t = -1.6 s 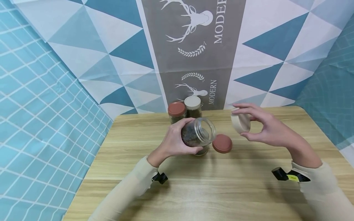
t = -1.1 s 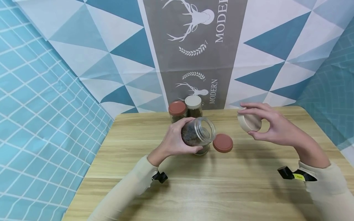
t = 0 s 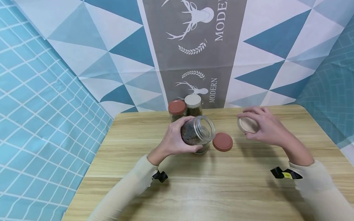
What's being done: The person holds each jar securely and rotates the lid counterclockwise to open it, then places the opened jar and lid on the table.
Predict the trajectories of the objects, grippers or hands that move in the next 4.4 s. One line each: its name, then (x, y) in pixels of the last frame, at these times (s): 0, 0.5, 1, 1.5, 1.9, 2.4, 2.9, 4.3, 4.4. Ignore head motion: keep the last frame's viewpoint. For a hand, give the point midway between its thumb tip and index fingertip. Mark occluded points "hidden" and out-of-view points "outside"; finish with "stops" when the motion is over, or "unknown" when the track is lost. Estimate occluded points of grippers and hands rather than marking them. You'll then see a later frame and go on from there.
open glass jar of coffee beans: (197, 131) (197, 131) (197, 131) (197, 131) (197, 131) (198, 131) (196, 126) (171, 124) (170, 124)
white jar lid: (248, 125) (244, 130) (243, 136) stops
left hand: (195, 133) (195, 133) (195, 133) (195, 133) (195, 133) (195, 133) (194, 128) (170, 126) (168, 126)
right hand: (240, 126) (237, 132) (236, 139) (234, 143) (234, 144) (234, 141) (235, 139) stops

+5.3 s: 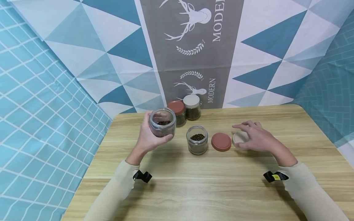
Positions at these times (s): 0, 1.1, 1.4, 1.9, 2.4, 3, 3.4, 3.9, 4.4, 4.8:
open glass jar of coffee beans: (163, 123) (166, 127) (168, 130) (171, 134) (173, 137) (176, 139) stops
left hand: (162, 125) (167, 126) (168, 130) (171, 134) (173, 138) (176, 140) stops
right hand: (232, 137) (231, 135) (230, 135) (230, 135) (229, 136) (229, 136) (228, 135) (224, 127) (215, 121) (203, 115)

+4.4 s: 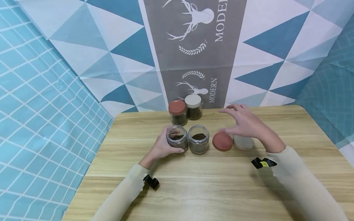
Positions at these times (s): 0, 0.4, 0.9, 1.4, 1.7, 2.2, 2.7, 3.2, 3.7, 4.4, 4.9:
left hand: (177, 140) (177, 139) (177, 140) (177, 139) (177, 139) (176, 139) (176, 139) (176, 139) (176, 139) (176, 139) (168, 141)
right hand: (217, 120) (204, 114) (190, 108) (176, 103) (168, 101) (159, 96) (158, 103) (163, 110) (165, 113) (169, 116) (169, 116)

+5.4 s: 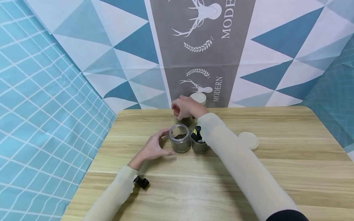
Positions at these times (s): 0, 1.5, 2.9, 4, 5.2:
glass jar with red lid: (183, 115) (182, 103) (190, 97) (211, 95) (214, 115)
right hand: (172, 114) (175, 101) (186, 94) (211, 91) (216, 115)

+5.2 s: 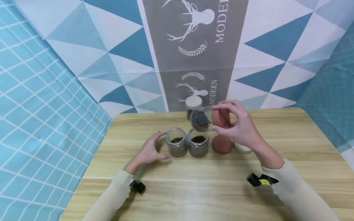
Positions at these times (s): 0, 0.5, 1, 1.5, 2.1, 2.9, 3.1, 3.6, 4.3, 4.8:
glass jar with red lid: (209, 118) (210, 124) (209, 126) (209, 126) (207, 127) (203, 132) stops
left hand: (165, 145) (165, 143) (160, 131) (163, 124) (178, 129) (195, 131) (198, 131) stops
right hand: (211, 118) (214, 124) (212, 126) (212, 127) (210, 129) (206, 132) (205, 133) (204, 133) (204, 135) (206, 129)

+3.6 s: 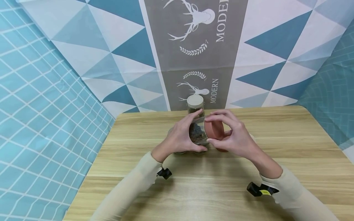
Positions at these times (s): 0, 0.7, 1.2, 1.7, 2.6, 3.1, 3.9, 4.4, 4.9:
right hand: (205, 131) (205, 133) (207, 127) (205, 126) (205, 135) (209, 130) (207, 123) (205, 126) (206, 135)

